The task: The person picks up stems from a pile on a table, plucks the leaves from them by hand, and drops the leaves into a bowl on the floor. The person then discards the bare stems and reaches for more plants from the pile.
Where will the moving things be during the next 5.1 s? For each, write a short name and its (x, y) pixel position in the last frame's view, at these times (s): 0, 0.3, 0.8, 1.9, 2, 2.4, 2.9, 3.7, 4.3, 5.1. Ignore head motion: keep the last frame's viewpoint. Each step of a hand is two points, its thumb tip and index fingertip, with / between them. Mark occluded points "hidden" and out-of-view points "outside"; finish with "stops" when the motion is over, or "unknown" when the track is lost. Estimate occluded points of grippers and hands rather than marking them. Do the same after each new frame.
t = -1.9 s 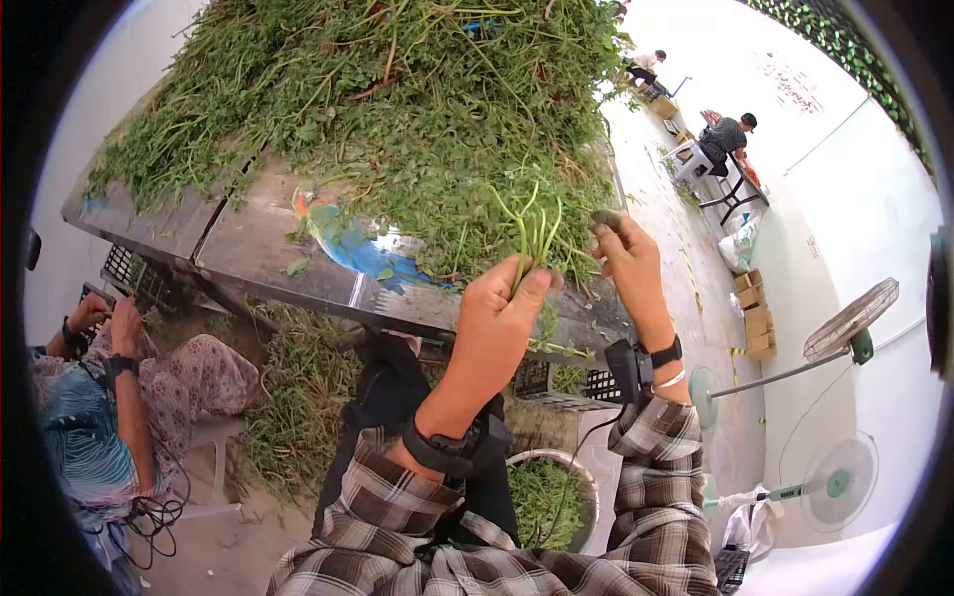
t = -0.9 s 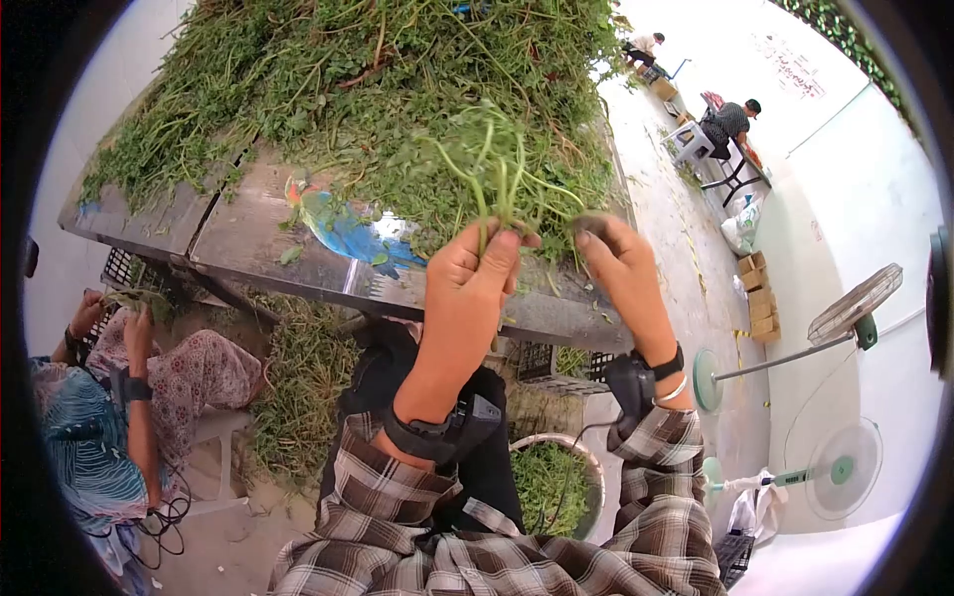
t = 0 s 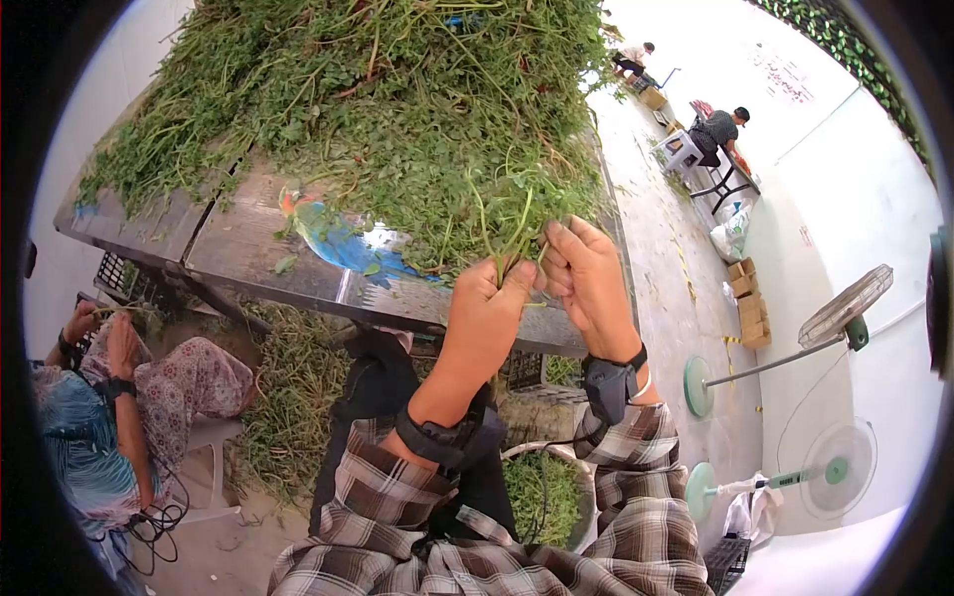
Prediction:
bunch of green stems: (505, 253) (482, 255) (513, 263) (511, 272) (514, 273) (543, 307) (511, 353) (540, 388) (534, 396) (574, 421)
left hand: (534, 265)/(540, 285) (515, 259)/(523, 284) (538, 266)/(542, 289) (538, 269)/(537, 289) (540, 274)/(541, 292) (563, 304)/(562, 322) (536, 273)/(552, 277) (583, 330)/(593, 331) (591, 350)/(594, 358) (600, 341)/(620, 336)
right hand: (557, 223)/(553, 238) (622, 196)/(618, 201) (559, 261)/(547, 258) (564, 247)/(547, 255) (568, 254)/(549, 260) (601, 264)/(595, 271) (621, 464)/(621, 466) (642, 380)/(617, 377) (619, 332)/(594, 342) (677, 358)/(663, 392)

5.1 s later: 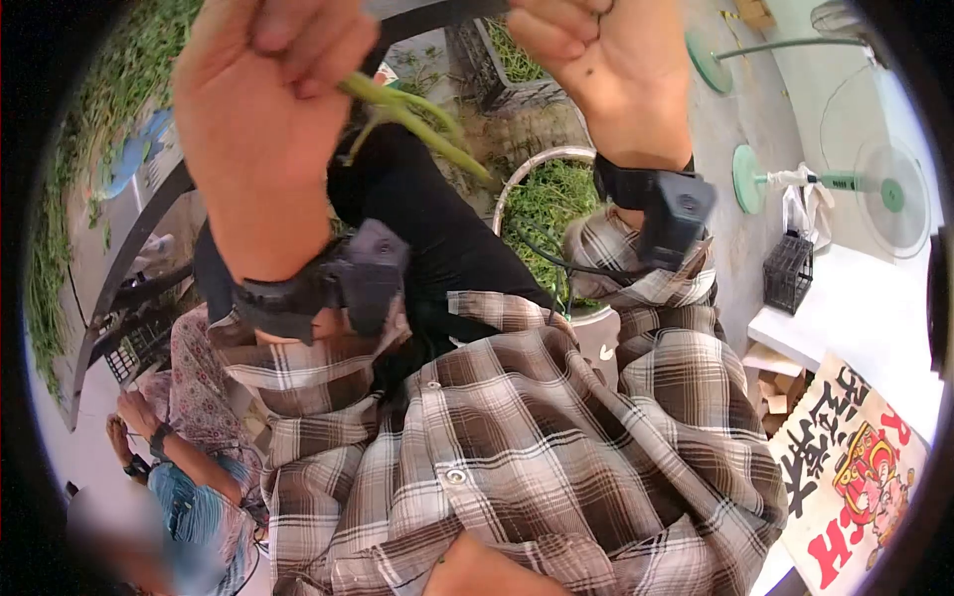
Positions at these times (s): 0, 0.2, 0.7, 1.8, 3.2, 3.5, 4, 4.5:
bunch of green stems: (380, 101) (358, 106) (338, 189) (347, 213) (317, 211) (314, 211) (340, 136) (370, 158)
right hand: outside (690, 93)/(674, 114) (580, 253)/(583, 248) (634, 195)/(633, 194) (400, 241)/(374, 237) (375, 247)/(372, 248) (397, 172)/(402, 178) (470, 142)/(463, 144)

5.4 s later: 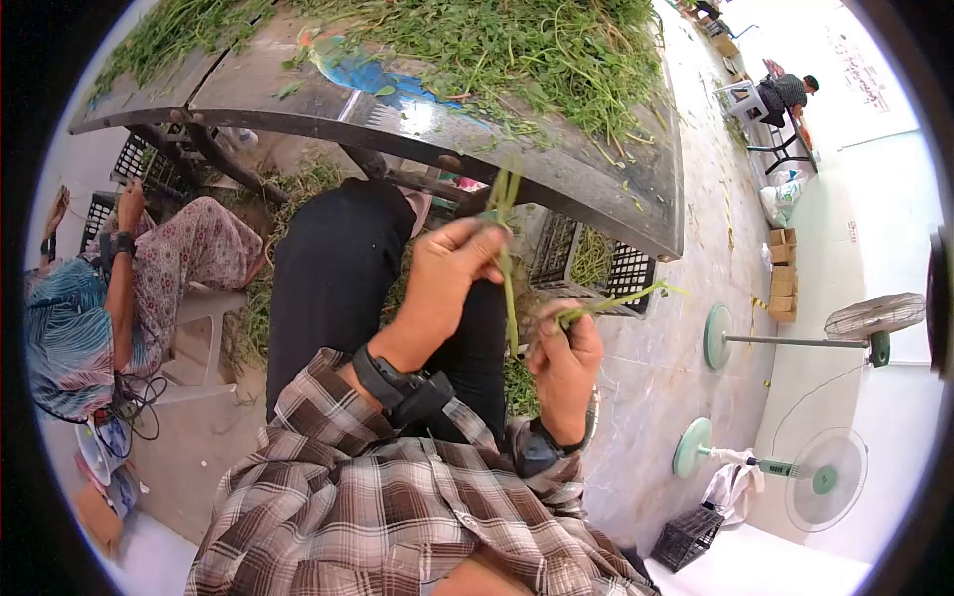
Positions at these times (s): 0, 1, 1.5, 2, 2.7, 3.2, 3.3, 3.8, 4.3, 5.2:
bunch of green stems: (510, 268) (565, 331) (509, 249) (538, 313) hidden hidden hidden hidden hidden hidden
long brownish stem: hidden hidden hidden hidden outside outside outside outside outside (397, 46)
left hand: (500, 235)/(509, 236) (557, 339)/(550, 335) (498, 230)/(512, 241) (535, 278)/(542, 283) outside/(603, 70) (286, 21)/(348, 22) (286, 23)/(346, 26) (279, 31)/(327, 29) (292, 29)/(334, 28) (459, 55)/(474, 66)
right hand: (548, 321)/(547, 312) (570, 324)/(566, 315) (632, 326)/(622, 323) (543, 329)/(522, 325) (699, 288)/(702, 282) (694, 17)/(677, 10) outside outside outside (480, 145)/(470, 100)

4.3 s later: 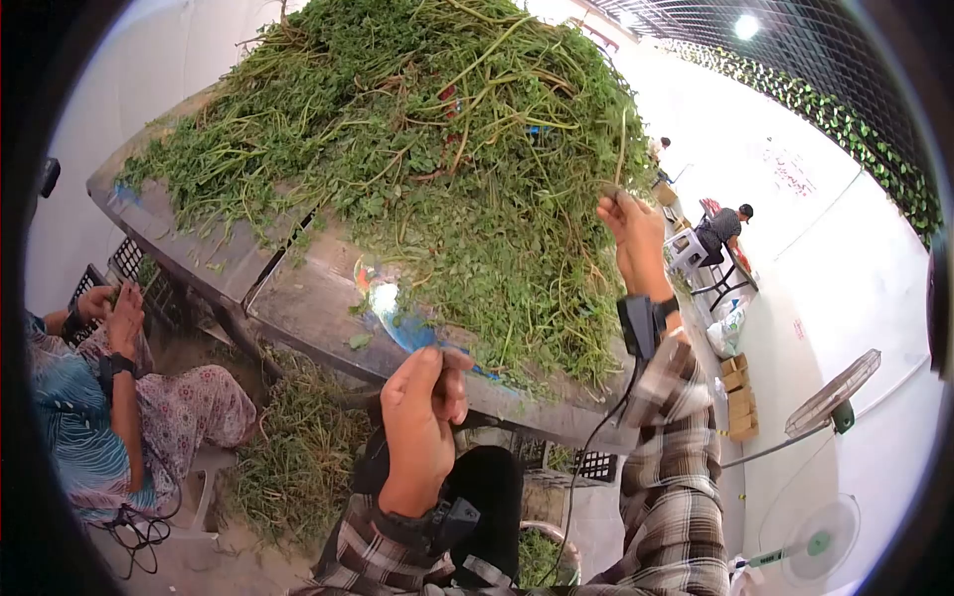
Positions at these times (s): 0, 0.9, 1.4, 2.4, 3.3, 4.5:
long brownish stem: (622, 156) (488, 363) (520, 360) (568, 363) (567, 382) (596, 380)
left hand: (427, 350)/(462, 361) (533, 381)/(539, 383) (557, 400)/(558, 394) (570, 423)/(575, 430) (581, 422)/(581, 433) (592, 414)/(584, 438)
right hand: (626, 193)/(610, 188) (546, 442)/(544, 418) (583, 413)/(565, 403) (660, 369)/(656, 364) (590, 401)/(584, 404) (613, 385)/(601, 380)

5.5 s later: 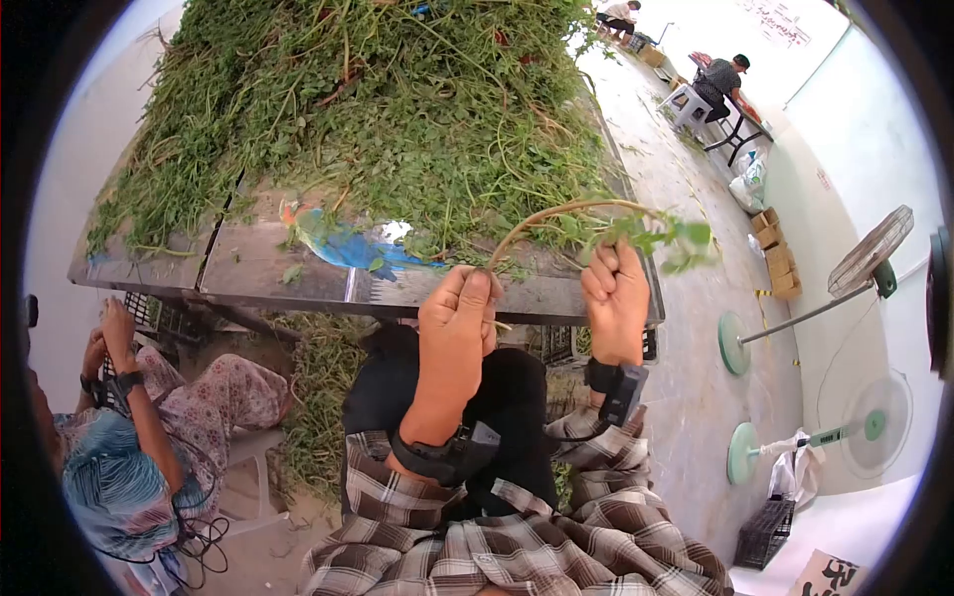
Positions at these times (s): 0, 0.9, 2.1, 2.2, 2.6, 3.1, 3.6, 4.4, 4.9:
long brownish stem: (525, 226) (592, 235) (640, 409) (629, 425) (646, 365) (609, 323) (582, 308) (688, 327) hidden
left hand: (483, 271)/(496, 293) (532, 281)/(542, 304) (633, 421)/(630, 420) (629, 433)/(627, 430) (627, 374)/(618, 385) (601, 348)/(611, 353) (585, 333)/(598, 336) (592, 335)/(591, 301) (527, 300)/(519, 259)
right hand: (622, 238)/(609, 242) (621, 301)/(607, 285) (664, 385)/(659, 394) (672, 394)/(666, 398) (665, 458)/(674, 454) (607, 409)/(591, 397) (607, 395)/(589, 396) (674, 357)/(660, 355) (688, 292)/(687, 282)

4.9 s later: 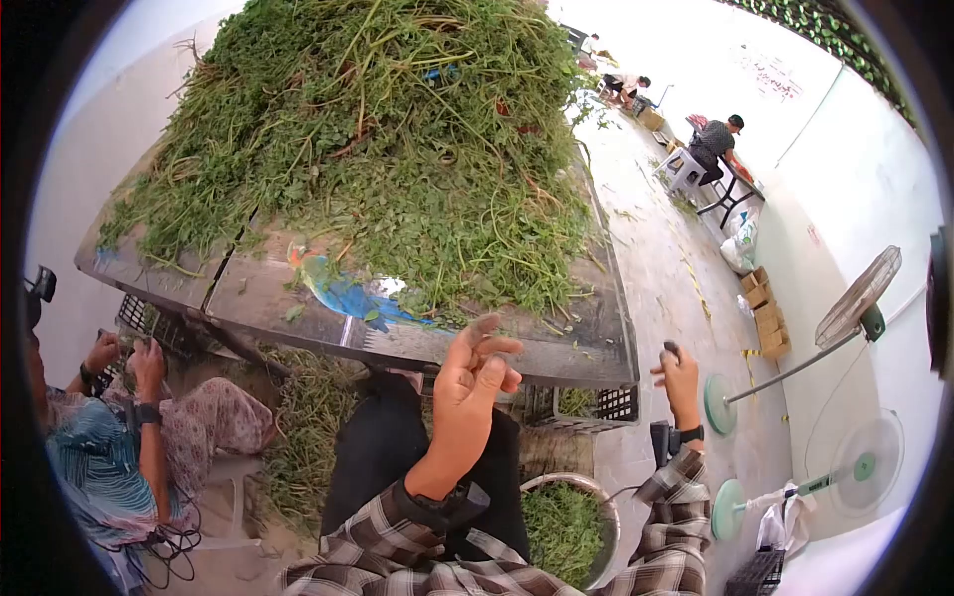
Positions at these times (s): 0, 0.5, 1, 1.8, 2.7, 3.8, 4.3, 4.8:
tangled clump of leafy plants: hidden (427, 48) (427, 48) (427, 48) (427, 48) (392, 62) (393, 156) (388, 206)
left hand: (501, 358)/(497, 322) (434, 336)/(433, 301) (402, 328)/(412, 305) (406, 335)/(426, 323) (410, 337)/(429, 326) (402, 341)/(421, 332) (420, 342)/(441, 329) (427, 341)/(449, 330)
right hand: (664, 354)/(664, 344) (574, 192)/(570, 185) (468, 130)/(517, 108) (467, 165)/(484, 166) (451, 86)/(443, 44) (376, 107)/(385, 96) (380, 228)/(384, 220) (416, 271)/(407, 255)

